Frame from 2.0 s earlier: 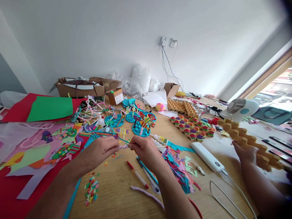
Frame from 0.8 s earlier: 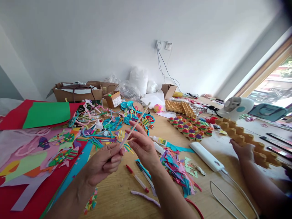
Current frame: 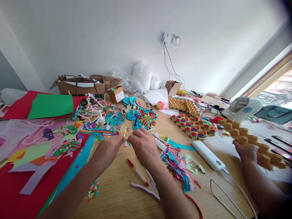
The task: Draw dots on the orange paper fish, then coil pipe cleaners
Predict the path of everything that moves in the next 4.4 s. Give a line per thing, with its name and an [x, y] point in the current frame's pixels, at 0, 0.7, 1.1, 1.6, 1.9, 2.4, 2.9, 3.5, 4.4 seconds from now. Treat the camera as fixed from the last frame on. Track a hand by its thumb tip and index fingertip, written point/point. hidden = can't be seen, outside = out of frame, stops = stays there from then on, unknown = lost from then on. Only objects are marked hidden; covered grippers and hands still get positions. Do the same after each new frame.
thin wooden stick: [137, 127] [133, 135] [130, 140] [138, 129] [137, 128] [139, 129] [123, 137] [125, 137] [137, 132]
right hand: [129, 139]/[128, 143] [129, 143]/[127, 146] [134, 134]/[133, 133] [132, 137]/[124, 133] [128, 138]/[127, 142] [126, 138]/[127, 143] [128, 142]/[127, 145] [131, 139]/[128, 143] [126, 138]/[125, 143]

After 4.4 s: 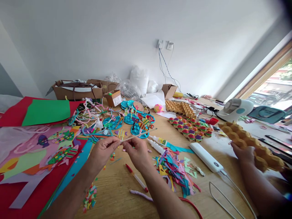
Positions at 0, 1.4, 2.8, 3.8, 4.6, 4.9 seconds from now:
thin wooden stick: [135, 137] hidden hidden [128, 160] [123, 161] [143, 160]
light pink pipe cleaner: [121, 142] hidden hidden [117, 143] [106, 133] [104, 132]
left hand: [121, 142]/[122, 146] [128, 150]/[128, 157] [134, 164]/[129, 168] [125, 151]/[124, 151] [114, 141]/[111, 138] [115, 141]/[112, 139]
right hand: [123, 142]/[123, 148] [131, 150]/[130, 153] [133, 168]/[136, 168] [124, 157]/[125, 158] [127, 171]/[129, 176] [141, 163]/[141, 168]

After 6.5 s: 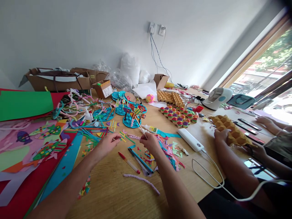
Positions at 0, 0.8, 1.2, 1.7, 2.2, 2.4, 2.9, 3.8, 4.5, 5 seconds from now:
thin wooden stick: [142, 129] [144, 132] [146, 142] [130, 166] [124, 134] [120, 131] [118, 120] [114, 121] [112, 127] [111, 127]
light purple pipe cleaner: [144, 179] [144, 179] [144, 179] [134, 175] [122, 157] [117, 153] [100, 150] [96, 160] [93, 148] [89, 143]
left hand: [121, 140]/[123, 139] [114, 154]/[117, 156] [117, 166]/[121, 169] [112, 168]/[115, 172] [116, 137]/[118, 136] [112, 132]/[114, 132] [112, 132]/[113, 132] [115, 135]/[116, 139] [101, 125]/[102, 125] [97, 125]/[98, 122]
right hand: [141, 141]/[141, 141] [146, 141]/[145, 144] [149, 154]/[148, 162] [141, 179]/[140, 182] [117, 148]/[123, 151] [112, 144]/[118, 148] [112, 132]/[115, 134] [118, 131]/[121, 138] [120, 131]/[114, 133] [120, 129]/[115, 132]

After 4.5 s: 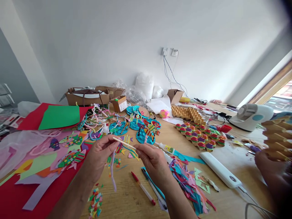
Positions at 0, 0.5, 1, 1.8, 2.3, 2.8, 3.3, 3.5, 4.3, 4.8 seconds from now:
thin wooden stick: [129, 145] [129, 145] [129, 147] [129, 148] [129, 148] [154, 158] [158, 158] [159, 158] [165, 157] [153, 152]
light purple pipe cleaner: [112, 165] [109, 160] [114, 157] [105, 164] [104, 173] [118, 181] [150, 135] [148, 136] [139, 136] [128, 175]
left hand: [120, 142]/[120, 142] [116, 142]/[117, 139] [114, 142]/[117, 141] [115, 142]/[117, 143] [115, 144]/[117, 144] [125, 146]/[127, 147] [131, 154]/[136, 154] [132, 155]/[138, 156] [128, 147]/[127, 146] [126, 148]/[128, 148]
right hand: [136, 150]/[131, 151] [137, 148]/[132, 150] [135, 149]/[130, 151] [135, 150]/[131, 154] [134, 151]/[131, 154] [125, 156]/[120, 154] [135, 147]/[136, 153] [134, 147]/[136, 153] [132, 148]/[126, 147] [129, 151]/[130, 156]

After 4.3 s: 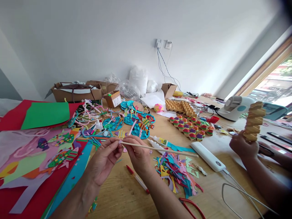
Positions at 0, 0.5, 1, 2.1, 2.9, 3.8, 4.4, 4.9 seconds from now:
thin wooden stick: [157, 149] [146, 145] [149, 139] [138, 133] [131, 118] [142, 127] [147, 137] [139, 141]
light purple pipe cleaner: [131, 130] [121, 169] [124, 164] [130, 171] [109, 124] [124, 147] [124, 144] [119, 149]
left hand: [121, 142]/[120, 141] [119, 143]/[121, 143] [120, 144]/[123, 144] [116, 141]/[121, 142] [120, 143]/[120, 144] [125, 148]/[121, 148] [120, 145]/[127, 142] [120, 149]/[122, 153]
right hand: [125, 143]/[119, 142] [122, 145]/[123, 150] [124, 142]/[125, 149] [118, 147]/[122, 146] [129, 139]/[128, 144] [125, 147]/[124, 149] [123, 142]/[124, 148] [118, 148]/[119, 155]

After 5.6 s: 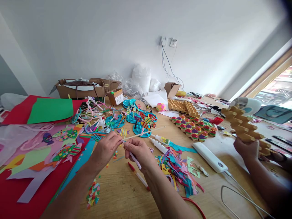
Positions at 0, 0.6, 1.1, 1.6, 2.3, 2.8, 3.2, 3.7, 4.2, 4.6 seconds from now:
thin wooden stick: [143, 133] [144, 125] [142, 124] [141, 135] [139, 138] [130, 121] [140, 123] [154, 138] [141, 131] [146, 136]
light purple pipe cleaner: [134, 158] [122, 128] [125, 142] [130, 159] [134, 161] [118, 138] [116, 135] [123, 136] [125, 142] [127, 145]
left hand: [122, 141]/[124, 144] [127, 146]/[125, 151] [125, 143]/[123, 147] [123, 140]/[126, 142] [123, 142]/[127, 145] [118, 136]/[119, 139] [125, 143]/[123, 146] [131, 152]/[130, 155] [127, 142]/[125, 147] [123, 141]/[127, 144]
right hand: [123, 142]/[126, 148] [130, 140]/[128, 136] [126, 142]/[125, 147] [125, 142]/[127, 148] [124, 141]/[126, 150] [128, 137]/[123, 153] [125, 146]/[127, 139] [132, 148]/[125, 149] [125, 141]/[125, 146] [127, 140]/[127, 147]

